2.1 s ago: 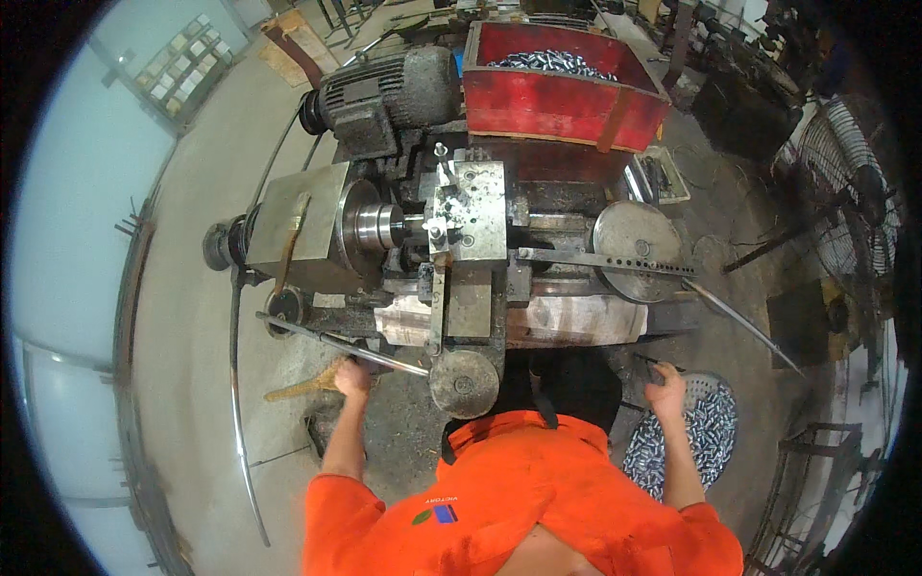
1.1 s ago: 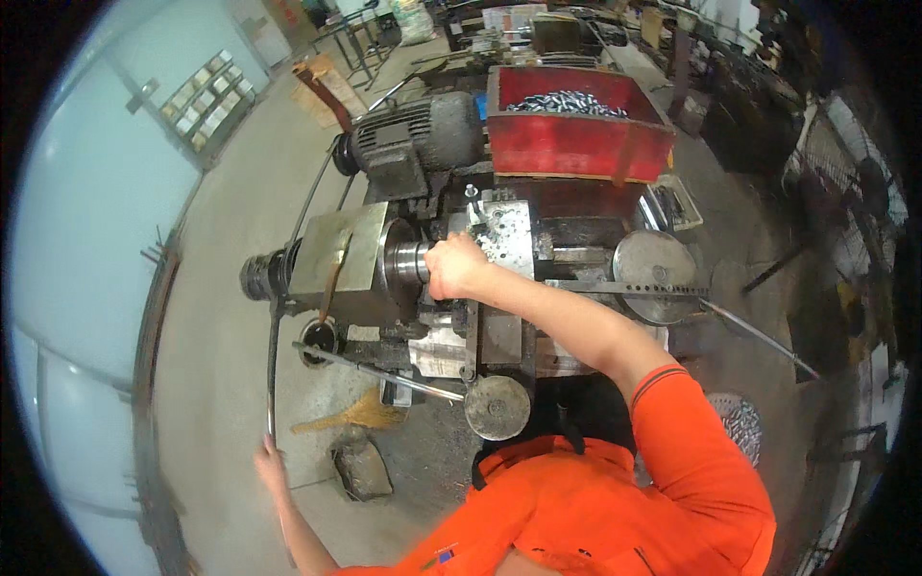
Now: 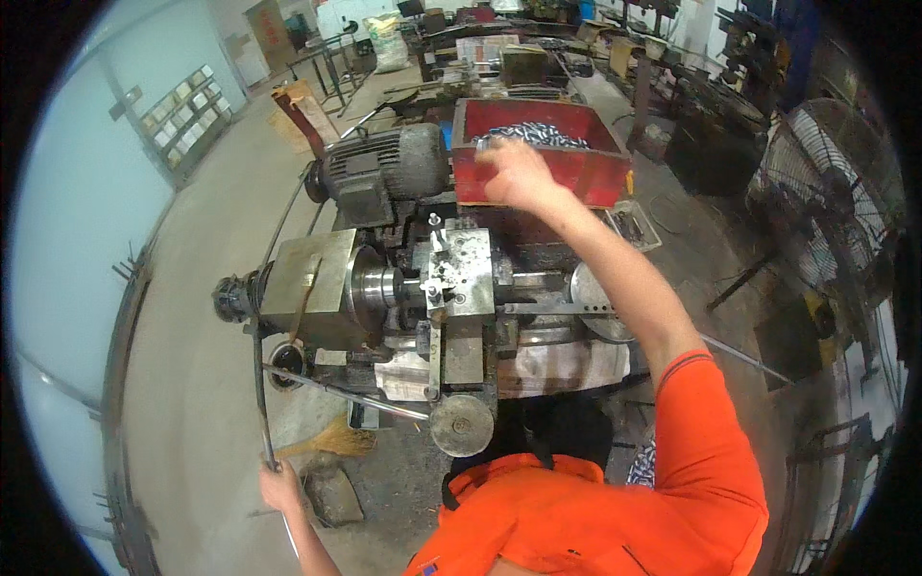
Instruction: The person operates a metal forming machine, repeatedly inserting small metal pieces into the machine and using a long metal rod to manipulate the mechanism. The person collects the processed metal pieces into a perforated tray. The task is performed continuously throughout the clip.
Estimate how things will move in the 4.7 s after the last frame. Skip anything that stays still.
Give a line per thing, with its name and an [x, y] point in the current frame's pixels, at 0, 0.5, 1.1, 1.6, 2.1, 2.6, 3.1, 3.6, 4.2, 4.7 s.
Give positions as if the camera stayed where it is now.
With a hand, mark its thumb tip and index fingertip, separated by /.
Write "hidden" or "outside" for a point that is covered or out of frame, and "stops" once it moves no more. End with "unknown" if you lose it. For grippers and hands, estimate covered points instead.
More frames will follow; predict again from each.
long curved metal lever: [262, 410] [289, 426] [289, 426] [289, 426] [289, 426] [289, 426] [289, 426] [244, 435] stops
steel lever with large disc: [735, 353] [735, 353] [735, 353] [735, 353] [735, 353] [735, 353] [735, 353] [735, 353] [735, 353] [718, 344]
small metal cylinder: hidden hidden hidden [678, 415] [482, 372] [432, 354] [410, 280] [418, 279] [413, 287] [413, 287]
left hand: [282, 461]/[272, 467] [374, 388]/[366, 379] [373, 372]/[367, 374] [389, 376]/[391, 368] [469, 366]/[490, 386] [432, 359]/[426, 377] [248, 452]/[244, 454] [251, 480]/[246, 479] [312, 430]/[303, 425] [338, 420]/[329, 412]
right hand: [493, 191]/[481, 168] [655, 325]/[647, 303] [658, 449]/[659, 445] [668, 422]/[671, 419] [504, 407]/[483, 392] [460, 388]/[440, 378] [418, 294]/[412, 291] [417, 295]/[422, 291] [507, 313]/[493, 293] [716, 356]/[718, 332]

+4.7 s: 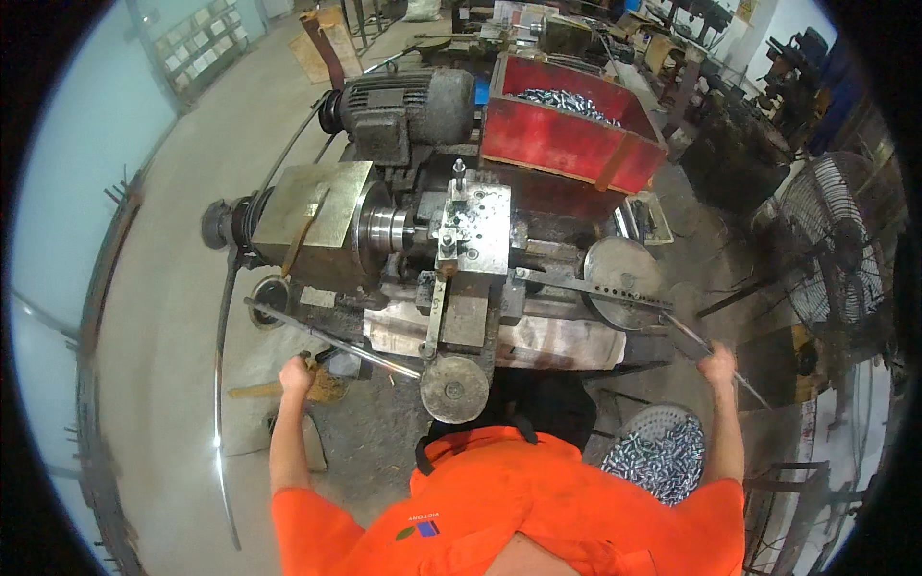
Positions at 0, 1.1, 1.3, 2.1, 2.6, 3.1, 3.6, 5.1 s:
long curved metal lever: [219, 367] [219, 367] [219, 367] [219, 367] [219, 367] [241, 371] [244, 348] [249, 378]
steel lever with large disc: [713, 353] [636, 406] [672, 400] [710, 364] stops
small black switch handle: [317, 357] hidden hidden [354, 366] [332, 365] hidden hidden hidden
small metal cylinder: [421, 232] [421, 232] [421, 232] [421, 232] [421, 232] [409, 233] [551, 83] hidden
left hand: [317, 364]/[308, 355] [293, 309]/[296, 312] [291, 314]/[292, 319] [356, 354]/[346, 362] [334, 373]/[322, 363] [249, 388]/[236, 399] [273, 375]/[254, 363] [366, 316]/[362, 316]
right hand: [706, 364]/[713, 341] [620, 456]/[616, 446] [671, 431]/[677, 423] [639, 406]/[645, 389] [589, 297]/[580, 269] [418, 251]/[420, 240] [541, 153]/[532, 113] [648, 434]/[649, 436]

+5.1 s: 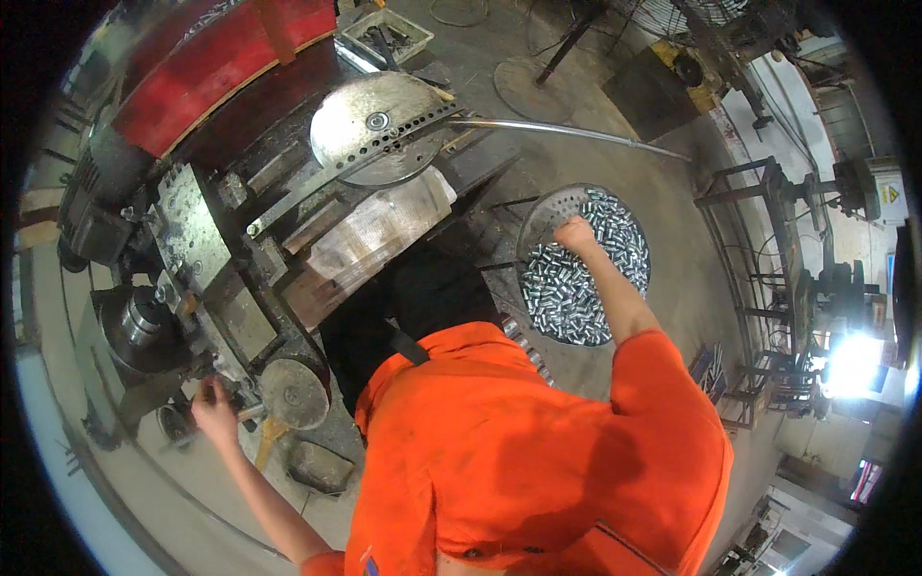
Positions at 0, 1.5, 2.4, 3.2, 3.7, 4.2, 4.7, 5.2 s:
long curved metal lever: [194, 501] [194, 501] [215, 534] [217, 523] stops
short steel lever with round hub: [245, 415] [245, 415] [245, 415] [245, 415] [221, 418] [220, 422] [225, 415] [227, 413]
steel lever with large disc: [572, 131] [572, 131] hidden [557, 124] [562, 154] [509, 229] [562, 124] [570, 128]
small black switch handle: hidden hidden hidden [223, 416] hidden hidden hidden [257, 404]
small metal cylinder: [559, 230] [164, 284] [161, 293] stops
left hand: [216, 379]/[216, 379] [236, 526]/[226, 522] [228, 539]/[225, 537] [252, 416]/[246, 410] [183, 425]/[195, 420] [190, 425]/[192, 422] [187, 417]/[199, 412] [258, 397]/[258, 408]
right hand: [557, 231]/[560, 231] [183, 287]/[177, 282] [178, 285]/[170, 282] [546, 138]/[538, 104] [585, 181]/[595, 176] [541, 286]/[530, 281] [585, 139]/[592, 110] [518, 224]/[510, 192]

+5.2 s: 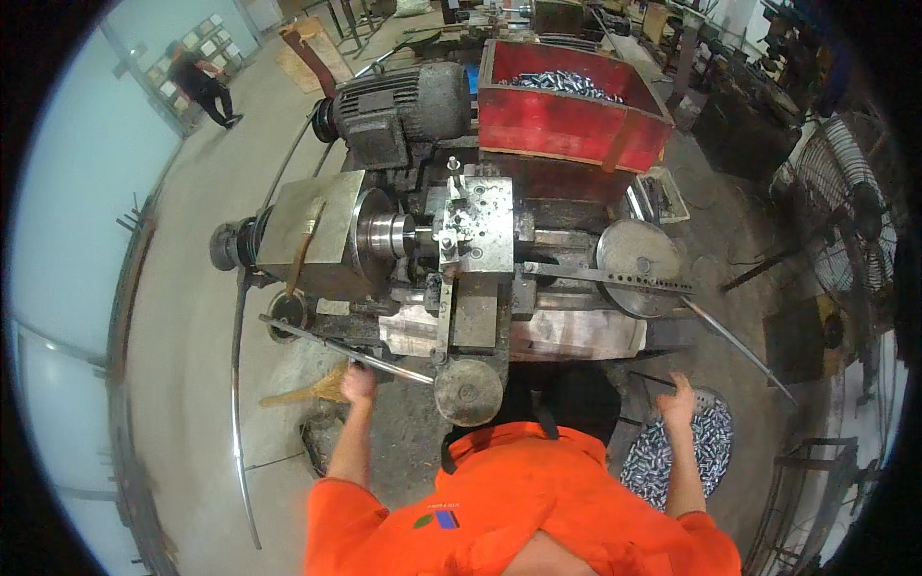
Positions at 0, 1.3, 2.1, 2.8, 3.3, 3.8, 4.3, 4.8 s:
long curved metal lever: [235, 386] [230, 387] [266, 388] [261, 414] stops
small metal cylinder: hidden hidden hidden hidden [673, 418] [635, 396] [534, 338] [490, 340]
left hand: [365, 361]/[354, 367] [239, 401]/[234, 415] [308, 369]/[292, 358] [364, 316]/[359, 316] [362, 316]/[355, 317] [384, 323]/[378, 321] [530, 330]/[534, 347] [496, 343]/[485, 353]
right hand: [662, 394]/[672, 368] [419, 252]/[421, 240] [593, 165]/[580, 125] [662, 434]/[665, 430] [667, 426]/[668, 428] [673, 412]/[675, 412] [571, 365]/[555, 348] [516, 374]/[502, 359]

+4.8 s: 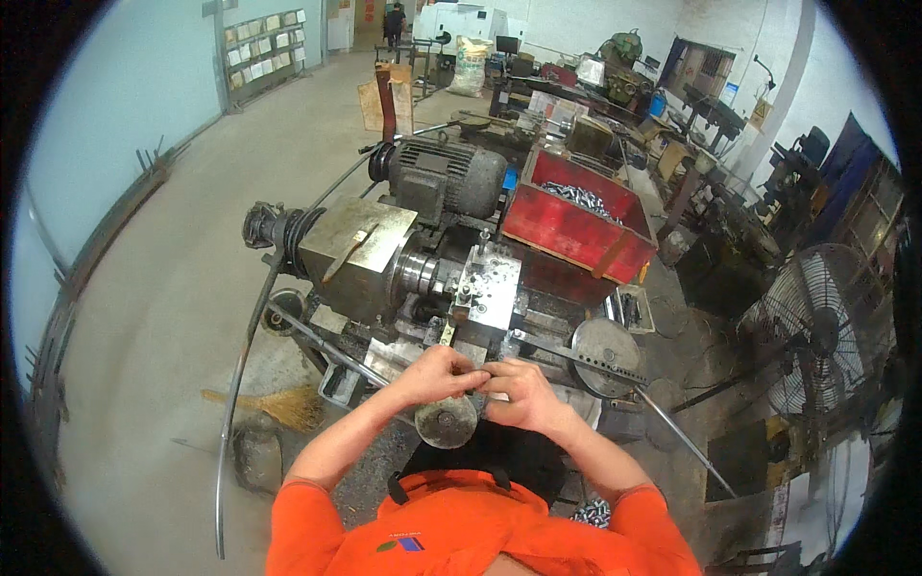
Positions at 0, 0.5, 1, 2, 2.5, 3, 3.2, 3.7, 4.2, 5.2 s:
long curved metal lever: [232, 392] [239, 369] [237, 376] [228, 346] stops
steel lever with large disc: [687, 441] [687, 441] [687, 441] [687, 441] [677, 456] [601, 479] [597, 475] [677, 443] [683, 437] [683, 437]
small metal cylinder: [480, 373] [450, 282] [440, 279] [446, 283] [446, 283] [446, 283] [446, 283] [446, 283] [446, 283] [439, 276]
left hand: [484, 377]/[469, 387] [252, 366]/[243, 357] [242, 406]/[228, 406] [318, 387]/[314, 378] [293, 327]/[291, 334] [297, 324]/[295, 324] [295, 323]/[294, 324] [308, 326]/[308, 331] [329, 383]/[313, 379] [209, 341]/[204, 341]
right hand: [494, 406]/[485, 391] [453, 301]/[454, 295] [442, 293]/[443, 289] [633, 390]/[635, 370] [678, 471]/[684, 469] [584, 526]/[580, 512] [579, 527]/[577, 514] [679, 460]/[693, 449] [603, 478]/[613, 463] [442, 303]/[441, 291]

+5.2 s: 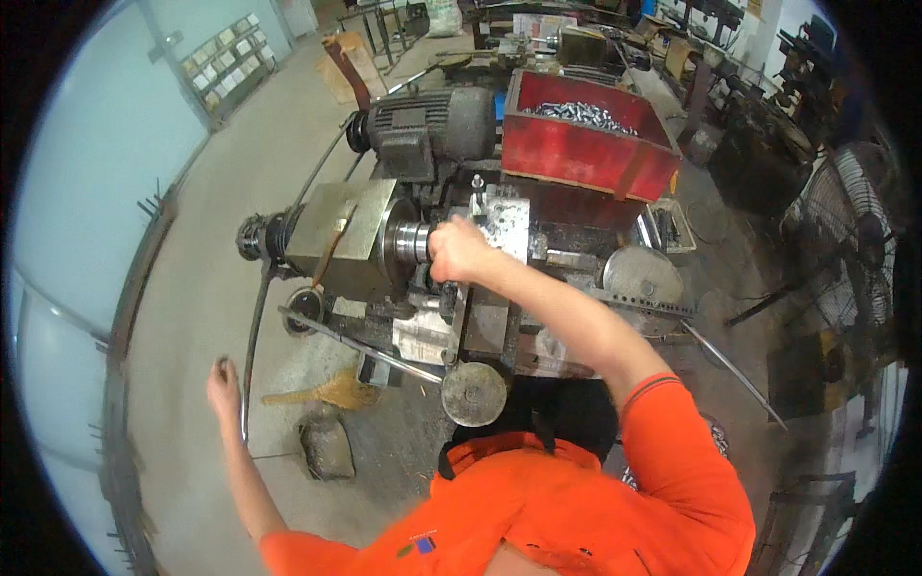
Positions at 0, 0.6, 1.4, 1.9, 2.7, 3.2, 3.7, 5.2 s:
long curved metal lever: [248, 367] [273, 389] [296, 361] [296, 361] [296, 361] [296, 361] [268, 390] [241, 376]
small metal cylinder: hidden hidden hidden [663, 448] [530, 337] [481, 322] [448, 243] [445, 249]
left hand: [238, 369]/[234, 370] [291, 408]/[277, 414] [367, 347]/[364, 338] [397, 329]/[391, 329] [519, 329]/[511, 339] [484, 324]/[478, 332] [282, 360]/[272, 349] [359, 382]/[352, 372]
right hand: [446, 270]/[444, 257] [468, 256]/[476, 248] [694, 388]/[695, 373] [660, 458]/[663, 456] [556, 379]/[541, 348] [509, 357]/[486, 337] [460, 262]/[455, 253] [632, 324]/[627, 297]

